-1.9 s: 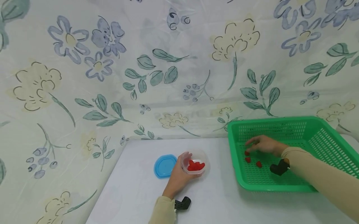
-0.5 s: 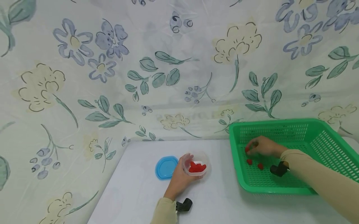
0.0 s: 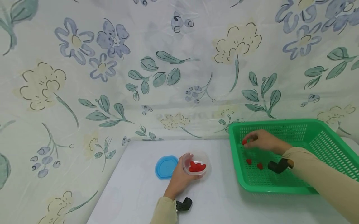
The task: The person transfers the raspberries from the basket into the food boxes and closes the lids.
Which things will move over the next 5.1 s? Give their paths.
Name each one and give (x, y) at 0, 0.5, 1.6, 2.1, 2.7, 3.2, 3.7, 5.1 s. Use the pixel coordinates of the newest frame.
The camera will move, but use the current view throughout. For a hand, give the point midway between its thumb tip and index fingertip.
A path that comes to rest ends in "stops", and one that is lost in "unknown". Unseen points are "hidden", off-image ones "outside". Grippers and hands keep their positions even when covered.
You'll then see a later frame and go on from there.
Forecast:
red raspberry: (245, 142) (246, 140) (237, 143) (226, 148) (212, 153) (204, 155) (201, 155) hidden
right hand: (232, 143) (234, 141) (224, 145) (216, 150) (202, 155) (194, 156) (191, 156) (194, 154)

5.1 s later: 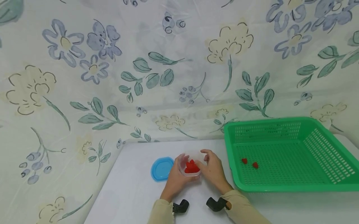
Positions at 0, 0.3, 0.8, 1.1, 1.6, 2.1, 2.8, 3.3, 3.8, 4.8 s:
right hand: (189, 155) (188, 155) (187, 153) (192, 151) (208, 144) (223, 135) (233, 131) (234, 132) (231, 138) (233, 158)

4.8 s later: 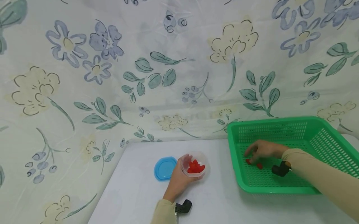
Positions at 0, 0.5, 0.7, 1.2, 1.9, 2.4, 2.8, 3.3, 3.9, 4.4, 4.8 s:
red raspberry: (248, 161) (248, 161) (248, 159) (246, 150) (244, 145) (237, 148) (228, 152) (214, 156) (201, 160) stops
right hand: (237, 159) (237, 161) (237, 158) (234, 150) (232, 145) (225, 148) (216, 152) (204, 156) (191, 159) stops

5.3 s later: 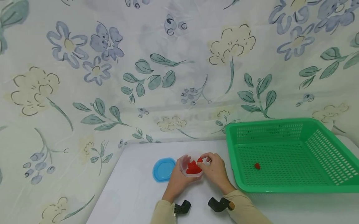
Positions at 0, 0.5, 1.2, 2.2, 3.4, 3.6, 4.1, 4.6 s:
right hand: (190, 160) (189, 159) (187, 157) (213, 146) (242, 135) (244, 133) (242, 136) (244, 148)

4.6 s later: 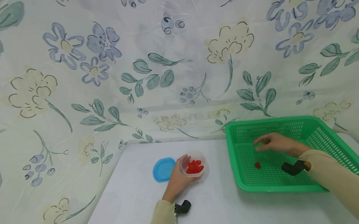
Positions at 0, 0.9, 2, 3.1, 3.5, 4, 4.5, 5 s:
red raspberry: (257, 165) (258, 165) (251, 151) (236, 142) (226, 145) (213, 151) (201, 157) (194, 159)
right hand: (244, 146) (247, 163) (240, 152) (225, 142) (216, 145) (204, 151) (192, 157) (186, 159)

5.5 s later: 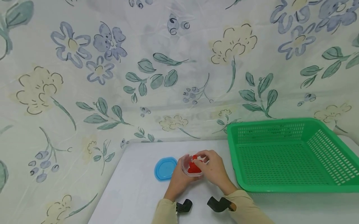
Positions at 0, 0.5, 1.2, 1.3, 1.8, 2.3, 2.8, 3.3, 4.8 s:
left hand: (186, 163) (186, 163) (186, 163) (186, 163) (183, 161) (181, 161) (164, 154) (148, 153) (145, 162)
right hand: (187, 157) (189, 158) (190, 159) (190, 159) (190, 159) (190, 159) (185, 156) (172, 165) (159, 174)

